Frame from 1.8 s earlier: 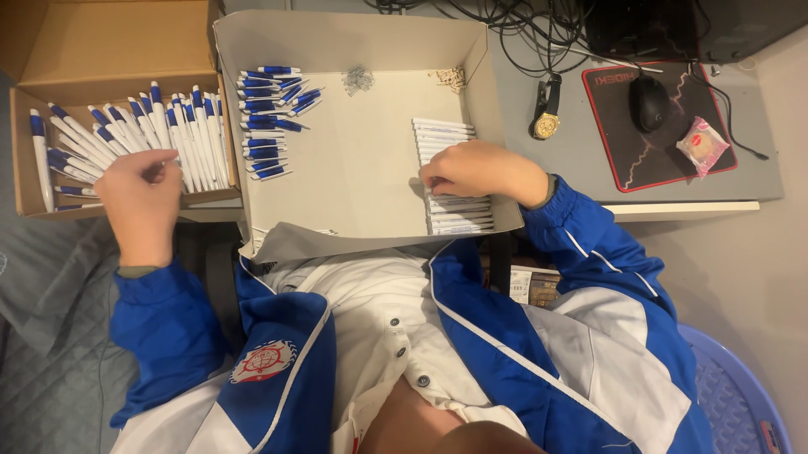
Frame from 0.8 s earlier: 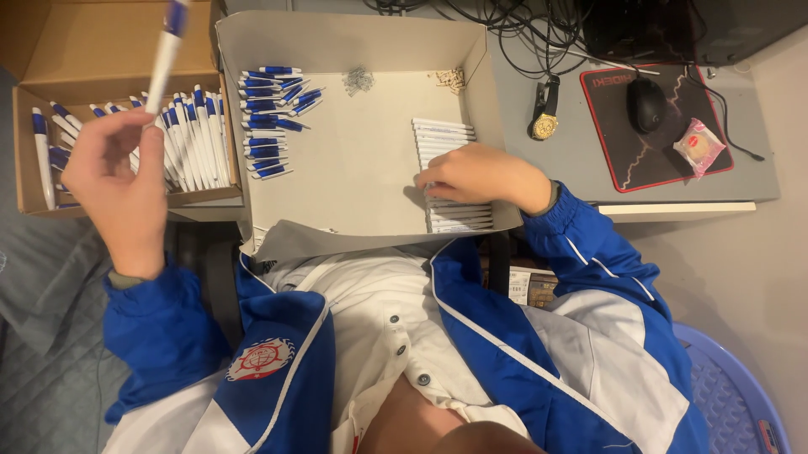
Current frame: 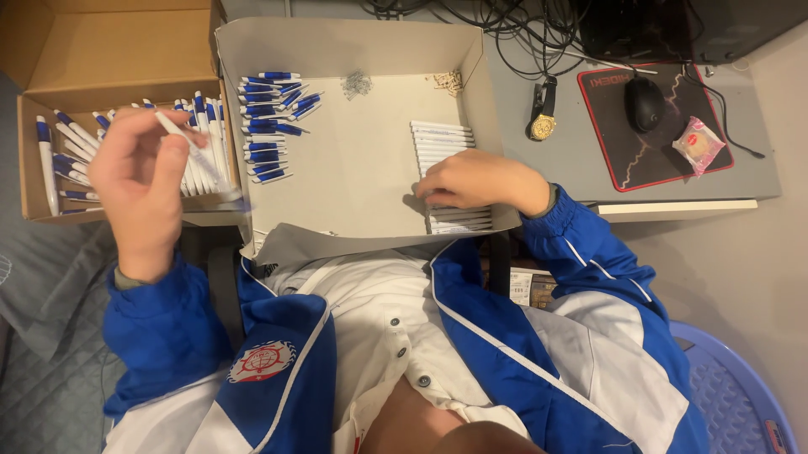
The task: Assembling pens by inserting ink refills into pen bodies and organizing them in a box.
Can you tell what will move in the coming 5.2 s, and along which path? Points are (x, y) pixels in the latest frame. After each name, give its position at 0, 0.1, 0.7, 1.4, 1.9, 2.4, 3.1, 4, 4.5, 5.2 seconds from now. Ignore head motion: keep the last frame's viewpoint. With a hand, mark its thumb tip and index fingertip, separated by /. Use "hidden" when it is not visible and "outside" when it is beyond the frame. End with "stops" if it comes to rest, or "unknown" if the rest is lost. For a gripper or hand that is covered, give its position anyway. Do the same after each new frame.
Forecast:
white pen with blue top: (197, 154) (200, 165) (329, 173) (373, 186) (374, 183) (381, 184) (384, 174) stops
left hand: (176, 132)/(182, 120) (187, 132)/(201, 119) (314, 173)/(333, 163) (347, 186)/(370, 176) (350, 184)/(368, 177) (330, 198)/(342, 178) (341, 191)/(347, 170) (339, 175)/(351, 173) (345, 191)/(350, 166) (343, 186)/(349, 173)
right hand: (432, 202)/(422, 198) (431, 195)/(420, 192) (419, 178)/(415, 166) (415, 178)/(413, 172) (407, 184)/(408, 185) (424, 180)/(426, 190) (431, 165)/(432, 179) (428, 172)/(434, 181) (427, 167)/(440, 182) (427, 165)/(440, 185)

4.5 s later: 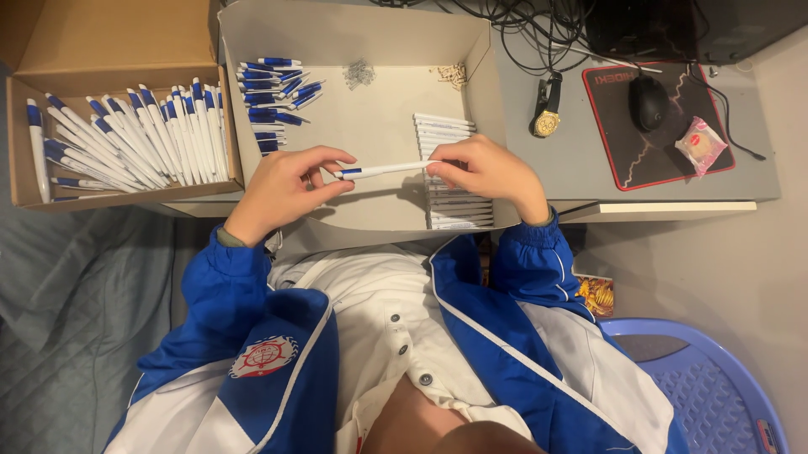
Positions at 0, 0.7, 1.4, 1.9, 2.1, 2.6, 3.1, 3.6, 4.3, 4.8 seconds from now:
left hand: (346, 187)/(351, 161) (343, 182)/(350, 169) (345, 181)/(353, 173) (341, 182)/(355, 173) (342, 181)/(359, 171) (340, 182)/(358, 175) (346, 177)/(355, 191) (347, 182)/(353, 168) (346, 184)/(357, 189) (347, 180)/(358, 177)
right hand: (429, 164)/(441, 179) (430, 162)/(442, 183) (429, 164)/(443, 183) (430, 164)/(456, 183) (429, 164)/(458, 182) (430, 166)/(459, 182) (431, 165)/(451, 182) (432, 163)/(444, 185) stops

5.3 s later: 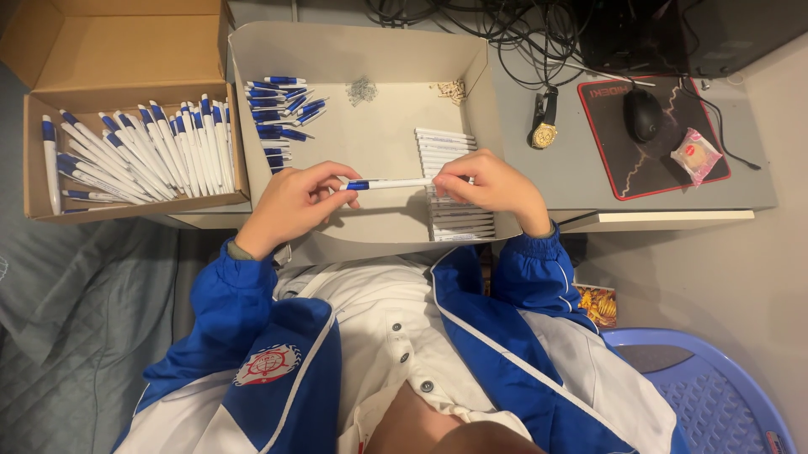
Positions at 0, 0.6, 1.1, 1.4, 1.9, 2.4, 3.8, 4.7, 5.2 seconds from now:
left hand: (349, 195)/(355, 181) (349, 192)/(357, 192) (348, 190)/(357, 199) (350, 190)/(358, 197) (351, 196)/(355, 178) (349, 193)/(359, 186) (351, 184)/(351, 214) (353, 202)/(357, 184) (353, 201)/(360, 189)
right hand: (435, 178)/(445, 199) (434, 179)/(440, 193) (433, 181)/(435, 188) (433, 180)/(435, 185) (436, 174)/(443, 193) (435, 174)/(443, 194) (437, 179)/(430, 172) (438, 171)/(441, 187) (435, 171)/(441, 188)

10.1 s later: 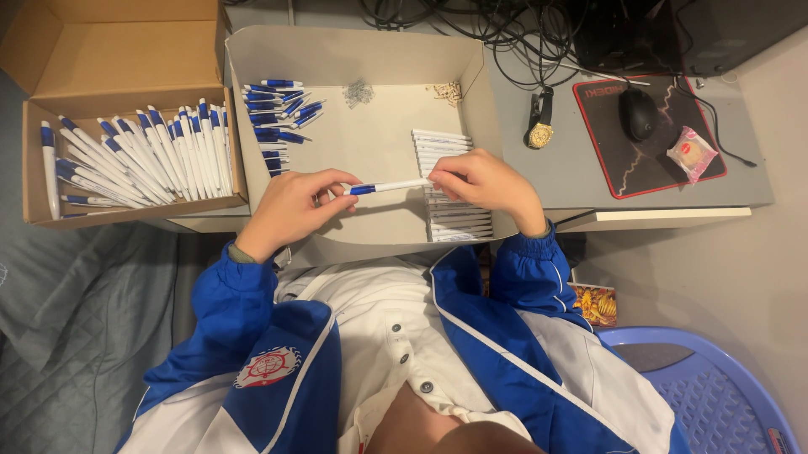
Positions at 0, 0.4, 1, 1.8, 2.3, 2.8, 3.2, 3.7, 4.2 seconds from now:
left hand: (348, 198)/(356, 186) (348, 194)/(358, 191) (347, 191)/(356, 196) (349, 199)/(357, 186) (350, 199)/(359, 186) (349, 196)/(358, 191) (348, 195)/(358, 192) (349, 194)/(357, 197) (346, 188)/(352, 205)
right hand: (434, 172)/(437, 188) (431, 177)/(435, 184) (431, 186)/(436, 177) (431, 178)/(435, 186) (432, 175)/(440, 193) (431, 179)/(435, 187) (432, 183)/(436, 181) (431, 186)/(435, 176) (430, 178)/(422, 178)

